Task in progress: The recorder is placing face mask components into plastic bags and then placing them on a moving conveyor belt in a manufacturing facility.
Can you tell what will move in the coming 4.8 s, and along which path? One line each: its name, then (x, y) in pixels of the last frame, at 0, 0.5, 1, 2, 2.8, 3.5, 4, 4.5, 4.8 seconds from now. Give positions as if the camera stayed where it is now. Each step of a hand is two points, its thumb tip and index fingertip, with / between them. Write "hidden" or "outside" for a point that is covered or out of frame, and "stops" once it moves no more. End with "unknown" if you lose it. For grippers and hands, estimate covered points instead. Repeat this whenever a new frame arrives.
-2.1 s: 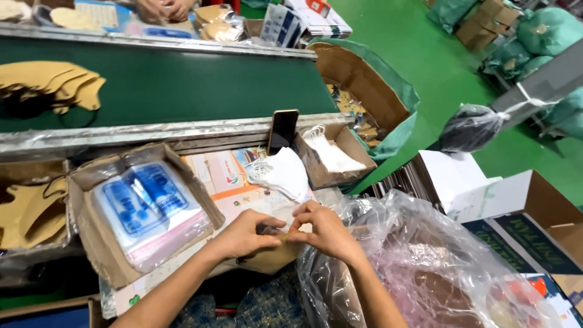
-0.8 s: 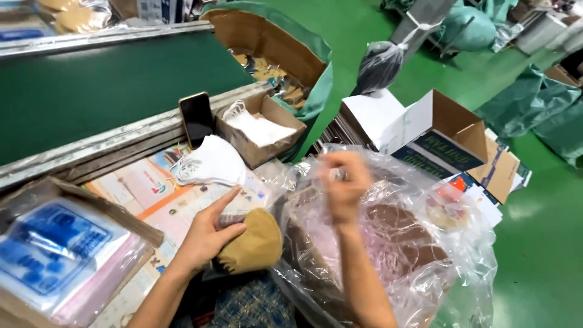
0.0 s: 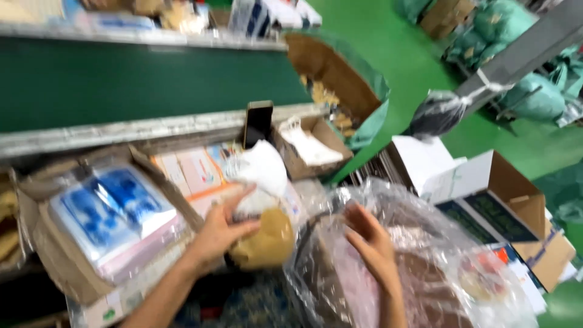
tan masks in clear plastic bag: (261, 239) (249, 234) (253, 245) hidden hidden hidden hidden hidden hidden
stack of tan masks with black loops: hidden hidden hidden hidden outside (25, 81) (209, 194) (296, 211) (255, 198)
left hand: (257, 228)/(255, 189) (235, 215)/(241, 181) (212, 201)/(222, 203) (141, 130)/(120, 100) (149, 125)/(127, 98) (52, 93)/(43, 83) (196, 202)/(204, 191) (191, 227)/(189, 212) (227, 234)/(226, 208)
right hand: (348, 234)/(357, 206) (292, 209)/(281, 195) (311, 212)/(301, 217) (232, 169)/(229, 165) (234, 179)/(229, 193) (237, 183)/(231, 196) (220, 186)/(213, 160) (284, 206)/(292, 210) (270, 199)/(272, 184)

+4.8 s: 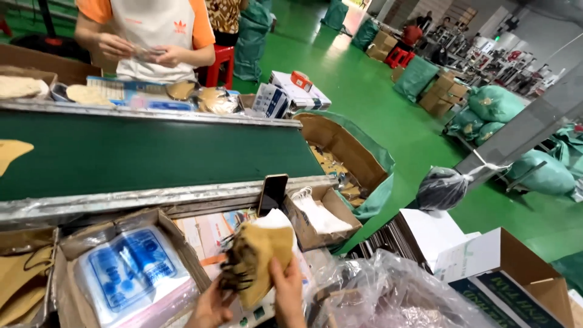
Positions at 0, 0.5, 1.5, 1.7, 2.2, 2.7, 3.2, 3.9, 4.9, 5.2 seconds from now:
stack of tan masks with black loops: (258, 260) (234, 287) (236, 315) (226, 296) (250, 280) (253, 280) (246, 279) (267, 283) (287, 310) (294, 312)
clear plastic bag: hidden hidden hidden hidden hidden (149, 251) (238, 278) (264, 278) (283, 300) (291, 303)
left hand: (228, 299)/(230, 270) (225, 307)/(219, 279) (238, 320)/(240, 284) (208, 296)/(213, 272) (163, 277)/(157, 276) (166, 238)/(165, 236) (229, 278)/(229, 247) (259, 298)/(270, 268) (284, 292)/(289, 246) (289, 299)/(296, 255)
right hand: (273, 261)/(276, 246) (241, 309)/(257, 256) (233, 305)/(232, 271) (236, 312)/(233, 291) (248, 292)/(253, 286) (248, 296)/(253, 284) (254, 280)/(257, 265) (272, 300)/(277, 286) (294, 259)/(293, 248) (352, 263)/(360, 260)

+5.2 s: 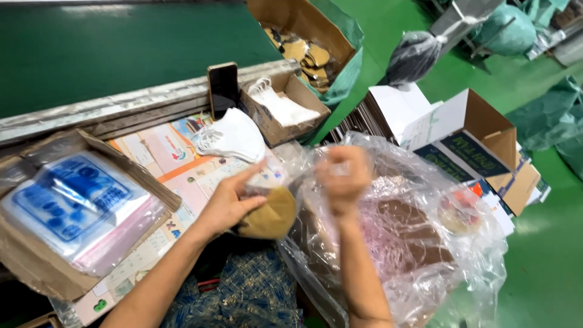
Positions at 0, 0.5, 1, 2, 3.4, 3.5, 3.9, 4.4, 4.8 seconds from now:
clear plastic bag: (266, 205) (269, 201) (261, 216) hidden hidden hidden hidden hidden hidden
stack of tan masks with black loops: hidden hidden hidden hidden outside outside outside (38, 70) (179, 180)
left hand: (263, 202)/(265, 161) (267, 197)/(262, 159) (233, 192)/(250, 177) (150, 218)/(143, 192) (116, 193)/(100, 171) (90, 136)/(85, 127) (11, 97)/outside (41, 91)/(32, 81) (178, 188)/(176, 168)
right hand: (322, 158)/(330, 155) (356, 204)/(364, 184) (305, 198)/(293, 185) (285, 107)/(291, 94) (226, 135)/(226, 128) (232, 126)/(230, 125) (218, 120)/(214, 113) (205, 130)/(212, 99) (201, 179)/(191, 152)

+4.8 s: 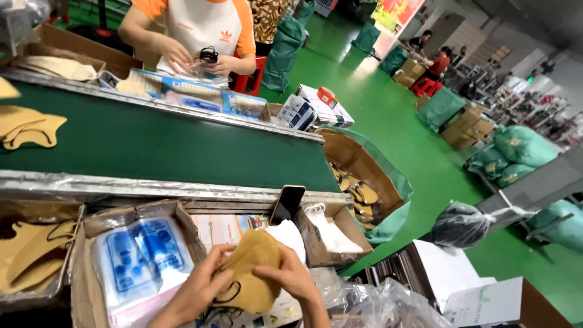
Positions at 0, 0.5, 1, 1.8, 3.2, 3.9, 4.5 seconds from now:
stack of tan masks with black loops: (250, 271) (280, 263) (239, 307) outside (224, 308) (240, 298) (260, 296)
clear plastic bag: hidden hidden hidden hidden (233, 280) (244, 289) (256, 292)
left hand: (232, 272)/(235, 251) (243, 307)/(241, 266) (242, 320)/(231, 269) outside/(244, 324) (246, 291)/(252, 270) (235, 301)/(237, 244) (250, 304)/(259, 276)
right hand: (256, 271)/(254, 241) (290, 261)/(298, 248) (248, 321)/(267, 270) (238, 321)/(251, 272) (264, 285)/(258, 274) (265, 305)/(275, 284) (264, 304)/(270, 281)

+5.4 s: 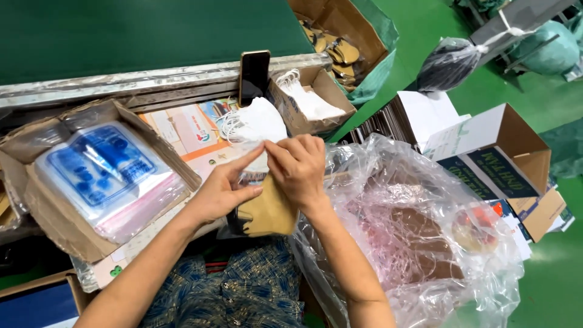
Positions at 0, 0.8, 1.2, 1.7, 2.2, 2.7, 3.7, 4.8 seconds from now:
stack of tan masks with black loops: (267, 208) (279, 198) (270, 206) (272, 219) (242, 202) hidden hidden hidden
clear plastic bag: (264, 199) (275, 190) (267, 201) (269, 214) (240, 199) hidden hidden hidden
stack of tan masks with black loops: hidden hidden hidden hidden hidden outside outside (247, 158)
left hand: (260, 192)/(265, 147) (270, 191)/(271, 151) (246, 183)/(260, 158) (228, 172)/(233, 178) (199, 178)/(198, 157) (121, 109)/(115, 91) (27, 52)/(15, 38) (236, 184)/(222, 171)
right hand: (268, 154)/(265, 140) (374, 192)/(382, 173) (306, 182)/(294, 168) (325, 188)/(315, 195) (272, 176)/(286, 175) (270, 83)/(265, 74) (254, 115)/(247, 125) (250, 175)/(277, 136)

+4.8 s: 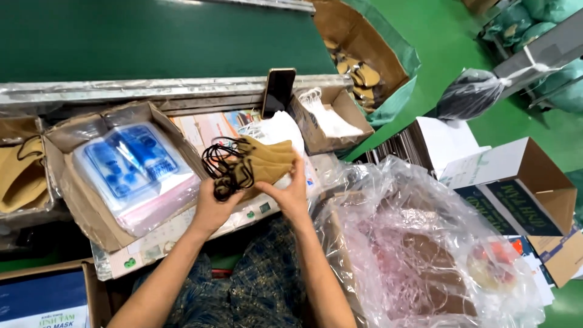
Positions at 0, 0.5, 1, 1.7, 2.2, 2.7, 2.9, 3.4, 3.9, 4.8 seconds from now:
stack of tan masks with black loops: (255, 164) (249, 193) (253, 204) (256, 181) (258, 187) (286, 189) (294, 193) (282, 207) (285, 214) (302, 211)
clear plastic bag: hidden hidden hidden (137, 178) (189, 161) (259, 190) (280, 190) (278, 203) (280, 206) (292, 207)
left hand: (243, 192)/(231, 178) (250, 209)/(223, 159) (258, 212)/(246, 164) (162, 178)/(162, 176) (210, 163)/(208, 162) (248, 185)/(253, 164) (260, 210)/(275, 183) (283, 213)/(288, 196) (281, 202)/(288, 175) (293, 202)/(290, 167)
right hand: (257, 183)/(286, 148) (255, 206)/(253, 178) (250, 198)/(253, 175) (252, 193)/(255, 184) (245, 196)/(249, 182) (286, 177)/(286, 163) (297, 202)/(298, 189) (286, 215)/(296, 207) (291, 196)/(297, 177) (403, 255)/(405, 251)

